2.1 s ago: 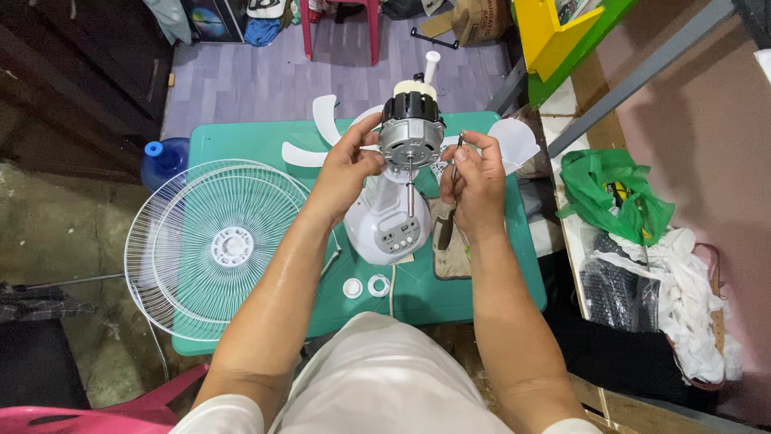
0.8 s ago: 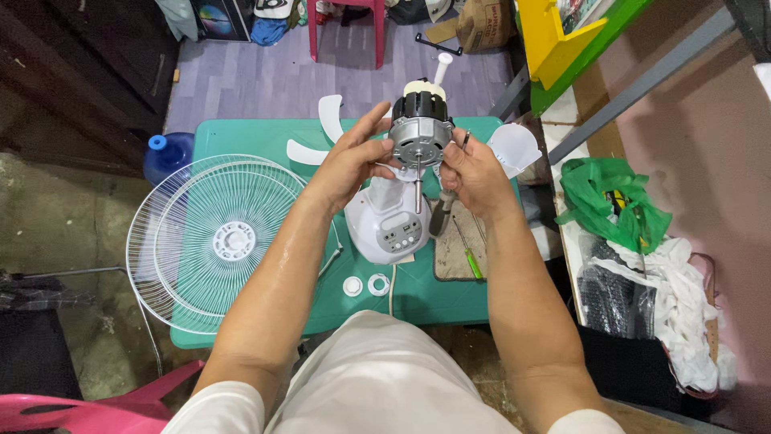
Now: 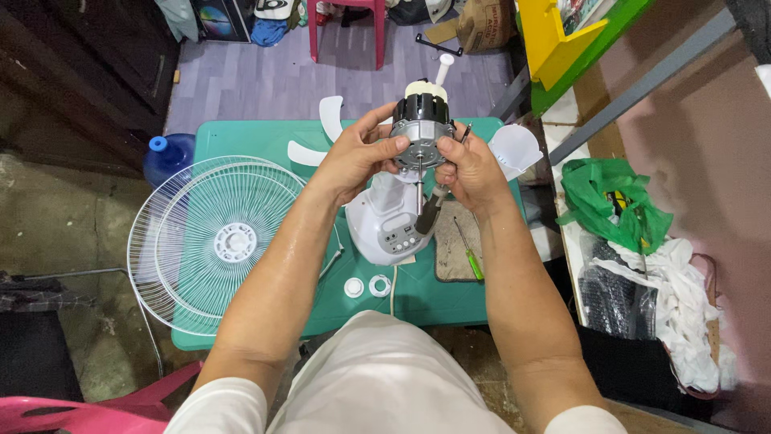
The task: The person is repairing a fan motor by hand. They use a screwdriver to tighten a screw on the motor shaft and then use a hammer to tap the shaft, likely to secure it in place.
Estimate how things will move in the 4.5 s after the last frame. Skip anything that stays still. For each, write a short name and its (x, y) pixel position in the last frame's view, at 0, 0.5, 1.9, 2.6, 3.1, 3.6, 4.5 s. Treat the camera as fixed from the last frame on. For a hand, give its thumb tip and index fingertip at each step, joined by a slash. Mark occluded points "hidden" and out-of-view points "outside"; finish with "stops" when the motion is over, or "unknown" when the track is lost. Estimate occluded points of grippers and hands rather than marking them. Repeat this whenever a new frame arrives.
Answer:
gray-handled screwdriver: (434, 205) (434, 205) (443, 277) (430, 305) (428, 303) (436, 289) (437, 260)
left hand: (405, 142)/(403, 107) (409, 148)/(398, 99) (402, 170)/(398, 100) stops
right hand: (442, 139)/(435, 133) (442, 139)/(435, 133) (455, 215)/(438, 198) (444, 257)/(430, 252) (433, 269)/(412, 267) (430, 299)/(425, 262) (440, 262)/(421, 236)

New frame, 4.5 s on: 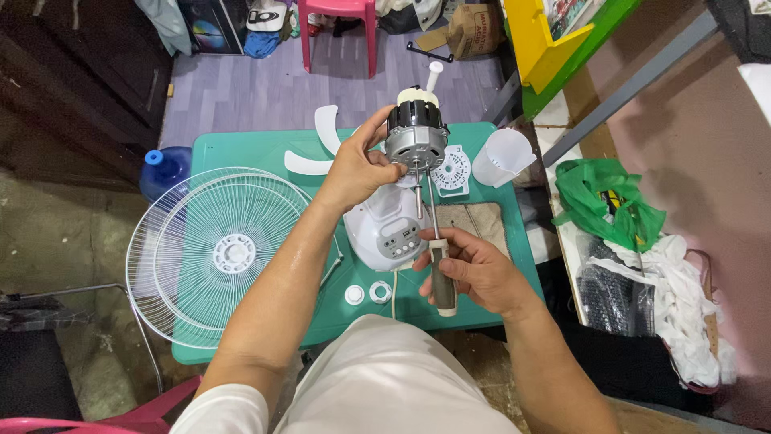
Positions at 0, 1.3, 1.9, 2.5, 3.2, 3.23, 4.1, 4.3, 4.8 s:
right hand: (443, 261)/(423, 236) (442, 253)/(421, 255) (449, 259)/(427, 262) (451, 258)/(426, 264) (453, 264)/(421, 262) (453, 266)/(423, 263) (454, 264)/(413, 266) (453, 276)/(428, 267) (452, 282)/(424, 268)

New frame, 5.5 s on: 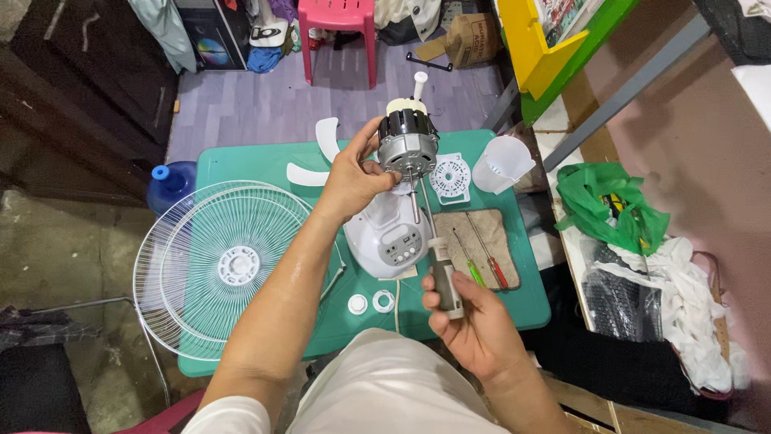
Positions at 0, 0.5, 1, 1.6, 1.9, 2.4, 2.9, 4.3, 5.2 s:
right hand: (458, 277)/(434, 272) (451, 280)/(434, 278) (449, 277)/(416, 272) (439, 290)/(428, 273) (451, 285)/(436, 268) (453, 283)/(433, 274) (451, 286)/(422, 278) (442, 282)/(438, 273) (459, 279)/(424, 280)

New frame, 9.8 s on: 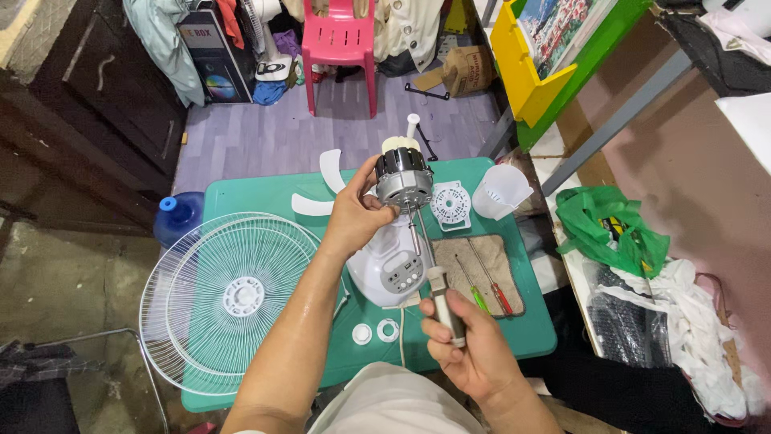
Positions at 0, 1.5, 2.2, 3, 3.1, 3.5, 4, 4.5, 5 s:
gray-handled screwdriver: (438, 287) (451, 282) (536, 310) (512, 307) (513, 308) (515, 316) (520, 324) (527, 323) (536, 297)
left hand: (395, 214)/(381, 154) (397, 204)/(380, 147) (402, 205)/(385, 147) (403, 207)/(384, 145) (403, 207)/(383, 143) (372, 213)/(360, 172) (502, 269)/(503, 264) (495, 273)/(491, 270) (500, 223)/(505, 221)
right hand: (454, 293)/(436, 302) (471, 287)/(444, 294) (532, 315)/(537, 305) (504, 310)/(507, 307) (503, 311)/(508, 309) (506, 317)/(511, 318) (514, 325)/(515, 321) (522, 327)/(522, 321) (535, 306)/(529, 285)

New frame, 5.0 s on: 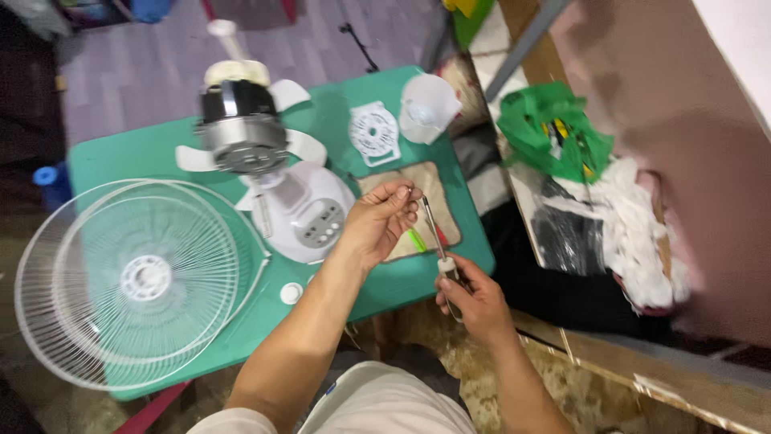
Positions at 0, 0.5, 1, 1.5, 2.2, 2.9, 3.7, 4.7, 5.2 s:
gray-handled screwdriver: (448, 270) (419, 292) (417, 314) (378, 323) (274, 351) (244, 306) (238, 303) (235, 297) (236, 293)
silver and black fan motor: (242, 129) (242, 129) (242, 129) (242, 129) (242, 129) (237, 147) (230, 150) (212, 153) (212, 153)
small metal screw: (417, 190) (364, 214) (359, 241) (309, 252) (219, 233) hidden hidden hidden hidden
left hand: (401, 189)/(408, 185) (348, 211)/(360, 203) (340, 238)/(352, 227) (295, 263)/(310, 235) (222, 212)/(170, 151) (230, 194)/(198, 146) (228, 192)/(199, 147) (233, 233)/(253, 246) (226, 223)/(246, 237)
right hand: (445, 283)/(443, 256) (416, 311)/(410, 273) (413, 337)/(409, 293) (374, 341)/(367, 299) (280, 360)/(259, 319) (248, 311)/(231, 285) (242, 308)/(226, 282) (239, 309)/(213, 303) (229, 354)/(219, 329)

